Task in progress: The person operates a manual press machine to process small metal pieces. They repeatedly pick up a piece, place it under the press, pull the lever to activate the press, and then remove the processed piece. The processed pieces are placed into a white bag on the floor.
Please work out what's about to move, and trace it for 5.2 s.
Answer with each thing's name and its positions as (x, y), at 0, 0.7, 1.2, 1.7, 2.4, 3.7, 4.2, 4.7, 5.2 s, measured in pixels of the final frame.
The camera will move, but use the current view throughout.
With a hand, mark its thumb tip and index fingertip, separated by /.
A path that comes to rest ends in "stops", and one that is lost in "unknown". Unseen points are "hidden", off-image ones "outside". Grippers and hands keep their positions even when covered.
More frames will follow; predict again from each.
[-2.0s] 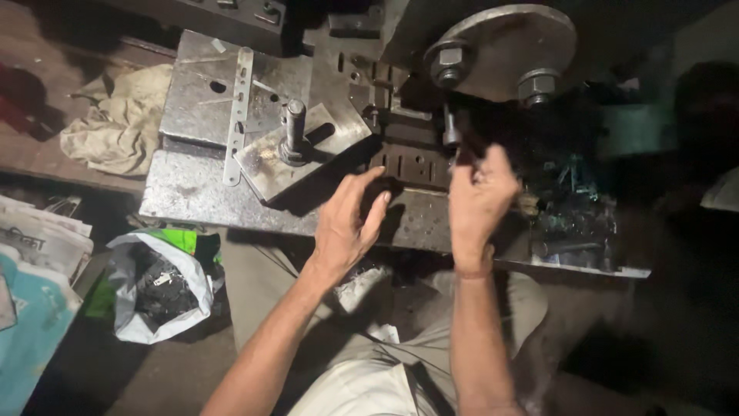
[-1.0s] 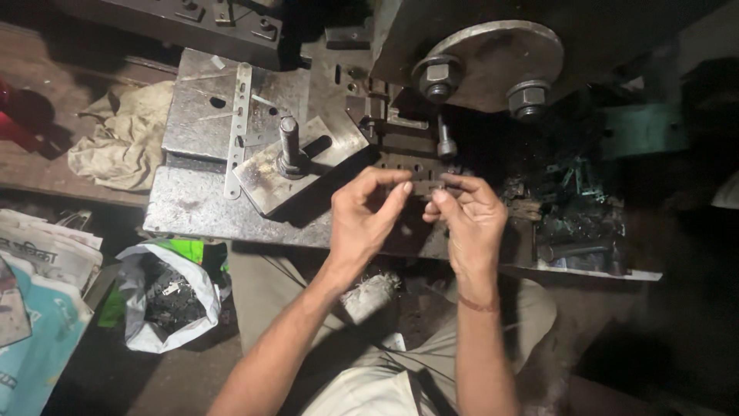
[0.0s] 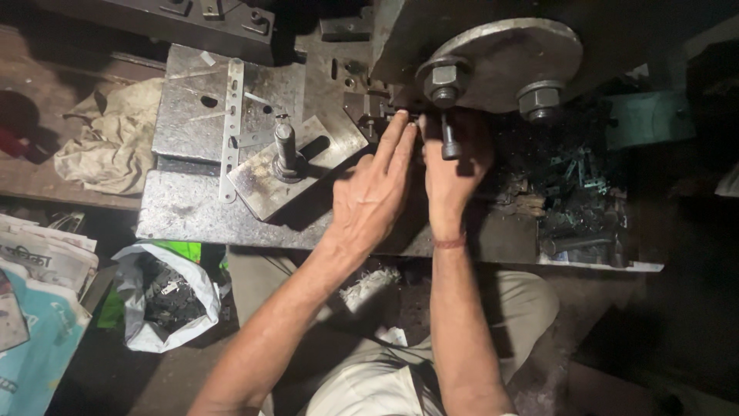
dark flat metal strip with holes: (418, 120) (450, 155) (499, 224) (463, 181) hidden (436, 184) (446, 136) (441, 126) (453, 147)
left hand: (392, 175)/(408, 124) (384, 176)/(404, 122) (370, 209)/(385, 188) (349, 206)/(373, 171) (352, 242)/(348, 217) (409, 227)/(395, 178) (385, 202)/(378, 173) (386, 183)/(372, 142) (361, 148)/(368, 86)
right hand: (427, 118)/(437, 125) (447, 161)/(458, 165) (494, 229)/(504, 221) (468, 187)/(450, 168) (493, 173)/(498, 170) (434, 210)/(441, 194) (438, 134)/(450, 137) (438, 133)/(439, 146) (442, 138)/(444, 140)

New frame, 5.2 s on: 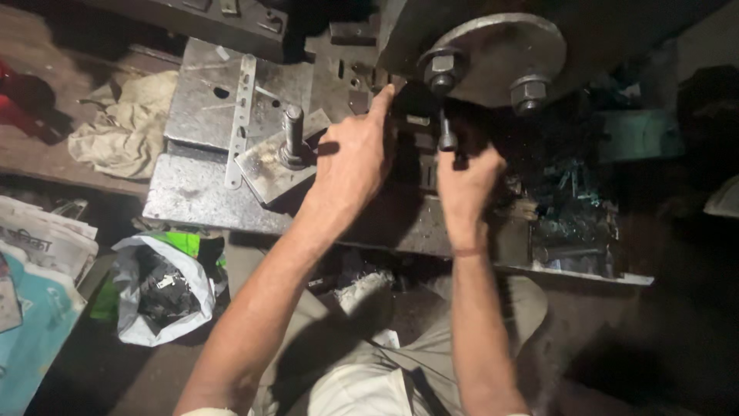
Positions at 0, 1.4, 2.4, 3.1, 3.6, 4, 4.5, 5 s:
dark flat metal strip with holes: (457, 144) (452, 162) (408, 118) (408, 117) (509, 215) (465, 202) (478, 191) (472, 169)
left hand: (372, 141)/(382, 82) (390, 158)/(393, 128) (380, 156)/(396, 119) (385, 151)/(397, 107) (360, 175)/(379, 127) (374, 270)/(392, 236) (339, 247)/(350, 234) (152, 302)/(146, 305)
right hand: (448, 135)/(449, 137) (463, 170)/(457, 164) (434, 135)/(467, 133) (428, 118)/(437, 125) (498, 219)/(512, 210) (463, 215)/(476, 208) (474, 203)/(478, 190) (473, 174)/(471, 159)

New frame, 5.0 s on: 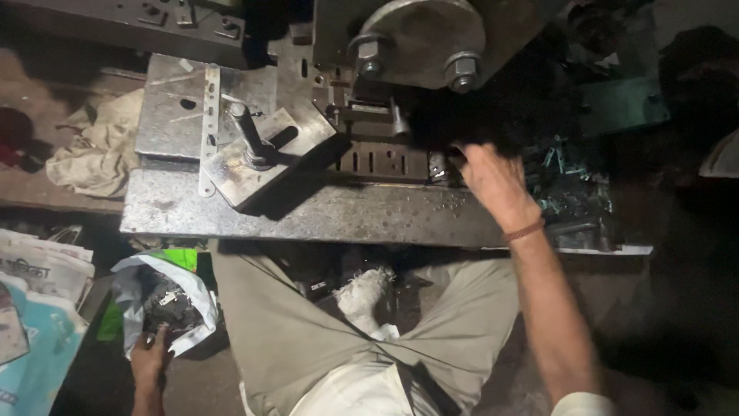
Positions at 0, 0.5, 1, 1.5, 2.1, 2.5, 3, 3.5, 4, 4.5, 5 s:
dark flat metal strip with holes: (457, 155) (438, 174) (412, 198) (413, 120) (422, 122) (428, 128) (425, 126) (401, 136) (385, 118) (378, 110) (431, 181)
left hand: (165, 316)/(160, 319) (217, 304)/(205, 290) (411, 210)/(411, 194) (368, 208)/(363, 181) (364, 205)/(361, 182) (338, 141)/(339, 88) (339, 130)/(339, 98) (369, 150)/(371, 121) (349, 147)/(353, 103) (359, 142)/(354, 97) (352, 173)/(363, 133)
right hand: (459, 160)/(456, 146) (463, 158)/(479, 145) (420, 217)/(426, 207) (415, 144)/(422, 142) (422, 143)/(427, 136) (420, 131)/(424, 132) (432, 136)/(433, 129) (411, 142)/(416, 138) (407, 124)/(431, 119) (395, 113)/(407, 113) (420, 186)/(428, 172)

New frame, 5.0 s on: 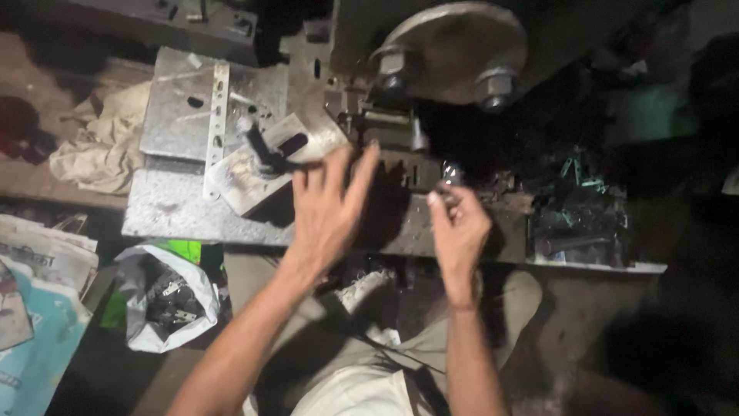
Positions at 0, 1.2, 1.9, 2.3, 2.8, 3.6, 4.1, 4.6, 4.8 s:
dark flat metal strip with holes: (445, 192) (469, 150) (473, 180) (405, 262) (379, 282) (423, 128) (435, 133) (448, 131) (447, 134)
small metal piece: hidden hidden hidden hidden (364, 279) (352, 236) (343, 205) hidden hidden
left hand: (363, 187)/(376, 147) (361, 276)/(365, 254) (176, 295)/(166, 296) (280, 294)/(273, 271) (375, 286)/(377, 277) (356, 230)/(351, 206) (347, 213)/(336, 185) (332, 132)/(352, 82) (339, 112)/(334, 105)
right hand: (433, 197)/(442, 183) (473, 158)/(470, 137) (471, 190)/(474, 179) (407, 261)/(411, 252) (389, 292)/(388, 273) (422, 144)/(427, 140) (435, 136)/(436, 144) (445, 134)/(473, 144) (438, 138)/(471, 140)

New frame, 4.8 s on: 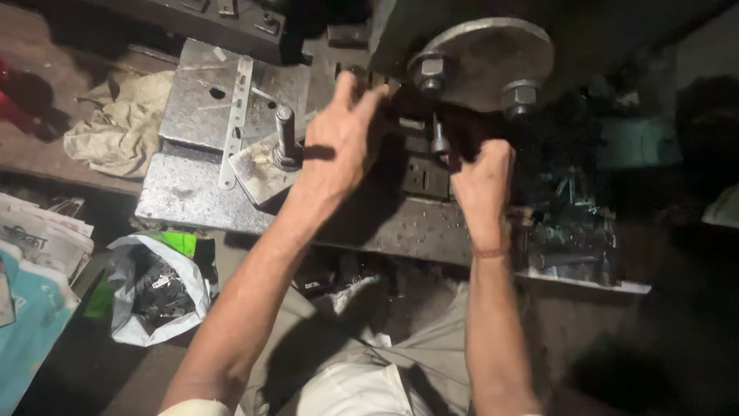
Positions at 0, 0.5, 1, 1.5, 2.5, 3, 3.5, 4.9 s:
dark flat metal strip with holes: (457, 141) (453, 136) (432, 158) (412, 139) (405, 118) (441, 141) (485, 213) (359, 267)
left hand: (363, 108)/(357, 102) (358, 136)/(372, 91) (370, 138)/(381, 109) (345, 218)/(346, 194) (382, 158)/(389, 110) (377, 157)/(393, 107) (353, 212)/(371, 176) (203, 287)/(185, 274)
right hand: (448, 145)/(480, 149) (445, 138)/(462, 149) (445, 175)/(446, 160) (433, 150)/(441, 146) (426, 131)/(433, 125) (444, 147)/(454, 143) (483, 216)/(492, 203) (370, 282)/(362, 272)

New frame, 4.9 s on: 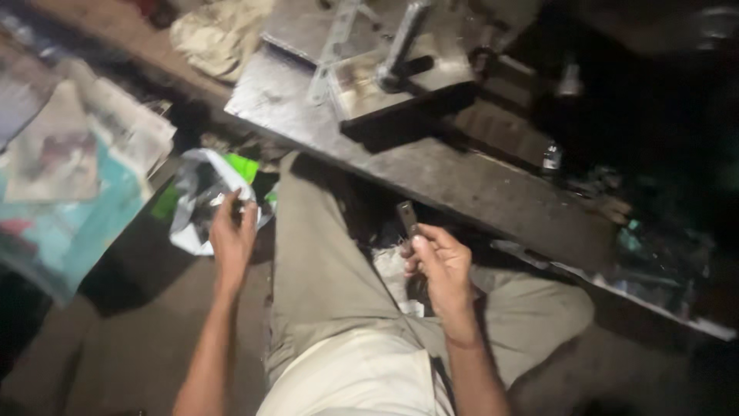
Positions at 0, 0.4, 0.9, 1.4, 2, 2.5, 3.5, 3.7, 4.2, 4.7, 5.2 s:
dark flat metal strip with holes: (409, 222) (427, 243) (543, 130) (570, 96) (542, 112) (502, 146) (481, 159) (529, 155) (490, 63) (501, 53) (498, 47)
small metal piece: hidden (419, 224) (426, 187) (433, 140) (437, 143) (469, 145) hidden hidden hidden hidden hidden
left hand: (253, 206)/(239, 190) (420, 229)/(427, 213) (450, 159)/(450, 117) (433, 154)/(430, 120) (437, 157)/(438, 127) (442, 167)/(459, 138) (219, 228)/(195, 214) (253, 212)/(243, 194) (354, 208)/(368, 175) (454, 140)/(490, 89) (459, 104)/(491, 35)
right hand: (417, 240)/(411, 228) (424, 253)/(430, 232) (531, 156)/(550, 141) (556, 116)/(560, 116) (537, 135)/(540, 130) (497, 145)/(510, 130) (494, 182)/(491, 170) (552, 173)/(552, 158) (534, 93)/(557, 91) (522, 59)/(533, 68) (524, 50)/(540, 53)

